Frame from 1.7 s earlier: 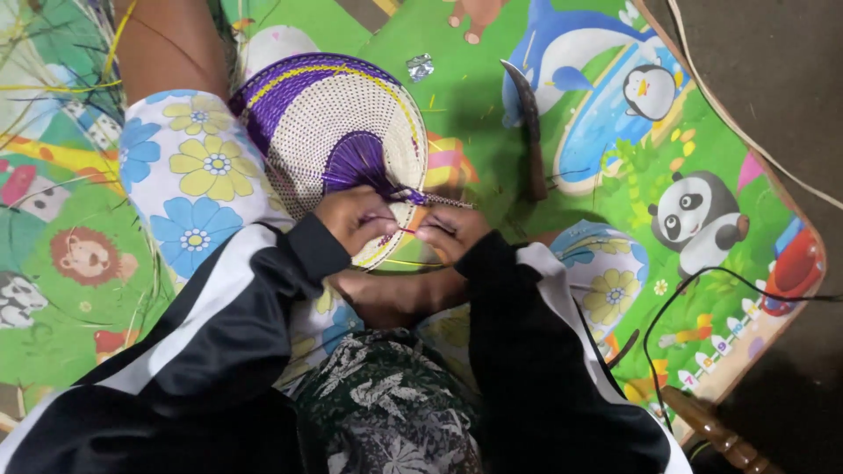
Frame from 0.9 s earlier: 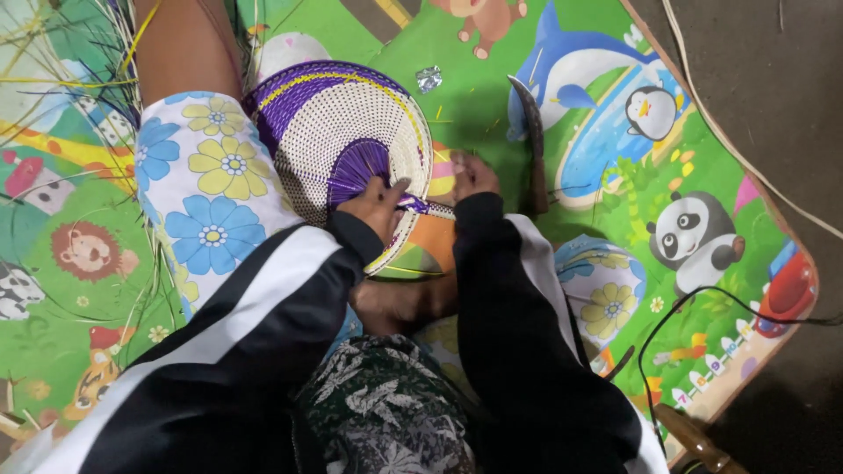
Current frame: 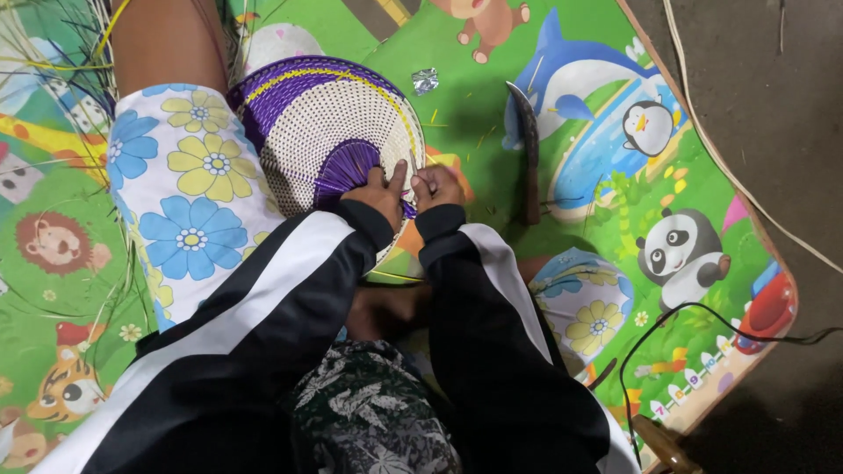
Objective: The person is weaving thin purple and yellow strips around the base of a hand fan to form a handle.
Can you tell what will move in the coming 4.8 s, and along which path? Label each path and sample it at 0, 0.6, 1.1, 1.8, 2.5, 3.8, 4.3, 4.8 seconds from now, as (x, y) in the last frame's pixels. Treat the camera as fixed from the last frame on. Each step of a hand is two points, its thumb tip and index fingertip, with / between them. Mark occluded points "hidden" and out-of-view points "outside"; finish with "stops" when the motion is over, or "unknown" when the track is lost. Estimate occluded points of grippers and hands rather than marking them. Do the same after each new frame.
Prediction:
left hand: (396, 204)/(401, 163) (395, 200)/(398, 162) (393, 200)/(398, 162) (392, 202)/(395, 166) (405, 225)/(406, 201) (405, 224)/(411, 189) (403, 220)/(408, 163) (410, 222)/(405, 167)
right hand: (414, 179)/(417, 177) (413, 179)/(413, 176) (415, 177)/(413, 177) (411, 177)/(410, 177) (436, 148)/(441, 156) (482, 147)/(468, 156) (430, 173)/(420, 156) (425, 173)/(417, 162)

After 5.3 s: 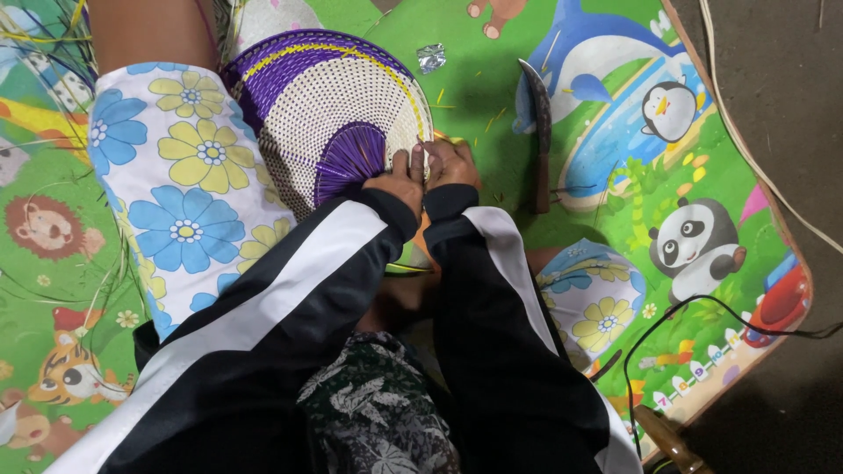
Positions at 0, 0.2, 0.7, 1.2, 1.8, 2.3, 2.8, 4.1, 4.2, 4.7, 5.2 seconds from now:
thin magenta-purple strip: hidden hidden hidden hidden hidden hidden hidden (394, 188) (385, 188) (368, 187) (376, 186)
metal weaving needle: hidden hidden hidden hidden hidden hidden (432, 135) (413, 200) (411, 201) (407, 200) (399, 205)
left hand: (413, 206)/(413, 147) (413, 206)/(414, 148) (412, 205)/(414, 148) (416, 209)/(414, 151) (414, 209)/(414, 152) (412, 211)/(414, 154) (409, 213)/(417, 179) (409, 207)/(403, 201) (403, 203)/(398, 199) (379, 186)/(373, 186) (392, 201)/(386, 196)
right hand: (434, 157)/(424, 148) (434, 156)/(424, 148) (434, 157)/(425, 146) (434, 158)/(424, 147) (434, 158)/(424, 149) (435, 159)/(430, 150) (427, 143)/(437, 149) (415, 201)/(415, 209) (409, 204)/(408, 209) (415, 203)/(413, 209) (408, 210)/(401, 212)

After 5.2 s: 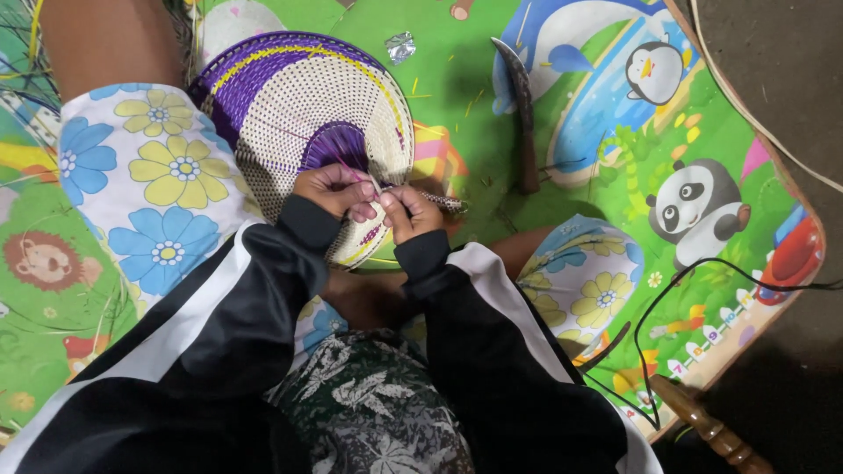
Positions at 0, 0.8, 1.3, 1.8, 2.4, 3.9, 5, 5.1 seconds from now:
thin magenta-purple strip: (353, 174) (309, 100) (279, 91) (325, 96) (342, 69) stops
metal weaving needle: (378, 190) (409, 150) (405, 150) (405, 150) (405, 143) stops
left hand: (370, 187)/(365, 183) (366, 134)/(362, 134) (356, 133)/(354, 129) (363, 123)/(354, 128) (374, 117)/(367, 114) (372, 112)/(360, 105) (371, 113)/(364, 113) (372, 111)/(363, 112)
right hand: (387, 194)/(381, 197) (416, 169)/(414, 168) (415, 165)/(419, 170) (412, 164)/(417, 169) (415, 163)/(419, 158) stops

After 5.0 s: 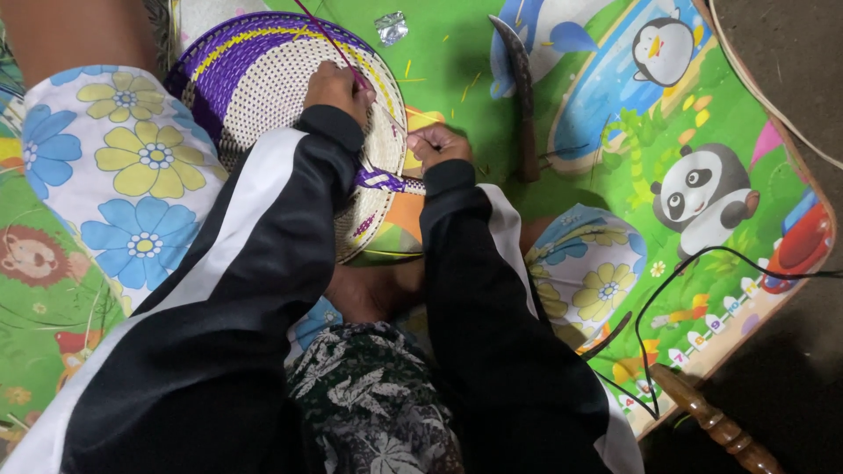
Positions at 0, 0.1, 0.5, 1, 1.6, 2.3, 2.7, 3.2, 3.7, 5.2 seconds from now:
thin magenta-purple strip: (333, 43) (334, 44) (341, 42) (353, 41) (359, 45) (359, 47) (356, 51) (359, 59) (359, 45) (383, 105)
metal weaving needle: (398, 124) (398, 124) (397, 122) (397, 124) (412, 120) (423, 113) (424, 111) (427, 119) (422, 123) (430, 137)
left hand: (364, 92)/(356, 92) (364, 90)/(356, 92) (368, 90)/(358, 87) (368, 93)/(359, 87) (362, 81)/(361, 72) (362, 83)/(359, 69) (367, 89)/(359, 79) (362, 88)/(355, 79) (359, 91)/(359, 73) (410, 150)/(407, 164)
right hand: (412, 142)/(413, 139) (414, 142)/(413, 138) (411, 140)/(413, 138) (411, 144)/(412, 139) (422, 141)/(422, 142) (429, 138)/(428, 137) (429, 137)/(429, 138) (433, 141)/(429, 130) (424, 150)/(424, 126) (405, 143)/(412, 146)

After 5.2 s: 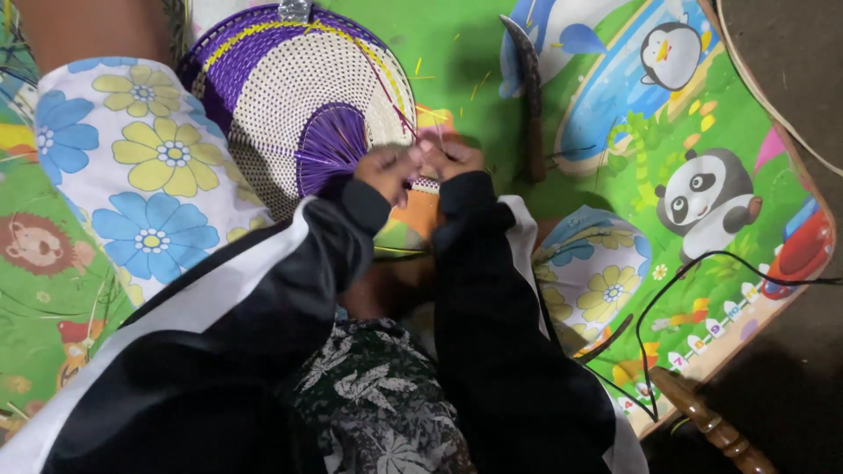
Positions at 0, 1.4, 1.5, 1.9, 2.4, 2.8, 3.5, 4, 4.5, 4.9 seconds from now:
thin magenta-purple strip: (393, 103) (363, 61) (363, 61) (363, 59) (366, 61) (375, 71) stops
metal weaving needle: (439, 137) (407, 130) (407, 131) (404, 128) (404, 127) (410, 121) (403, 124) stops
left hand: (418, 150)/(415, 163) (378, 81)/(376, 81) (376, 82)/(376, 81) (374, 79)/(373, 79) (383, 93)/(379, 91) (405, 108)/(404, 103) (383, 101)/(379, 96) (378, 97)/(372, 96) stops

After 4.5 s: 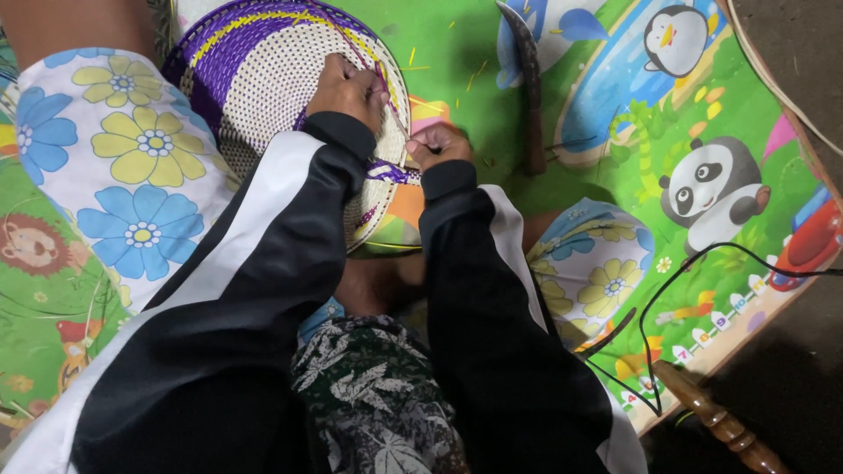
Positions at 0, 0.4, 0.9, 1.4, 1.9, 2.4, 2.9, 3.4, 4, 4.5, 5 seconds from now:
thin magenta-purple strip: (367, 67) (367, 67) (366, 66) (363, 65) (361, 62) (365, 62) (367, 63) (372, 66) (393, 103) (372, 79) (373, 77)
metal weaving needle: (399, 124) (400, 126) (399, 126) (398, 125) (404, 126) (430, 114) (436, 118) (415, 109) (446, 154) (439, 132) (419, 139)
left hand: (375, 93)/(372, 92) (375, 93)/(369, 91) (376, 96)/(372, 93) (375, 93)/(371, 93) (372, 90)/(374, 92) (375, 92)/(374, 80) (376, 93)/(375, 81) (384, 105)/(382, 99) (372, 112)/(380, 95) (382, 104)/(377, 98) (377, 102)/(374, 102)
right hand: (413, 149)/(414, 147) (412, 149)/(413, 147) (413, 151)/(413, 147) (412, 150)/(414, 149) (417, 151)/(417, 147) (427, 143)/(423, 125) (416, 122)/(416, 128) (408, 120)/(418, 120) (428, 179)/(428, 172) (441, 149)/(437, 149) (423, 163)/(421, 159)

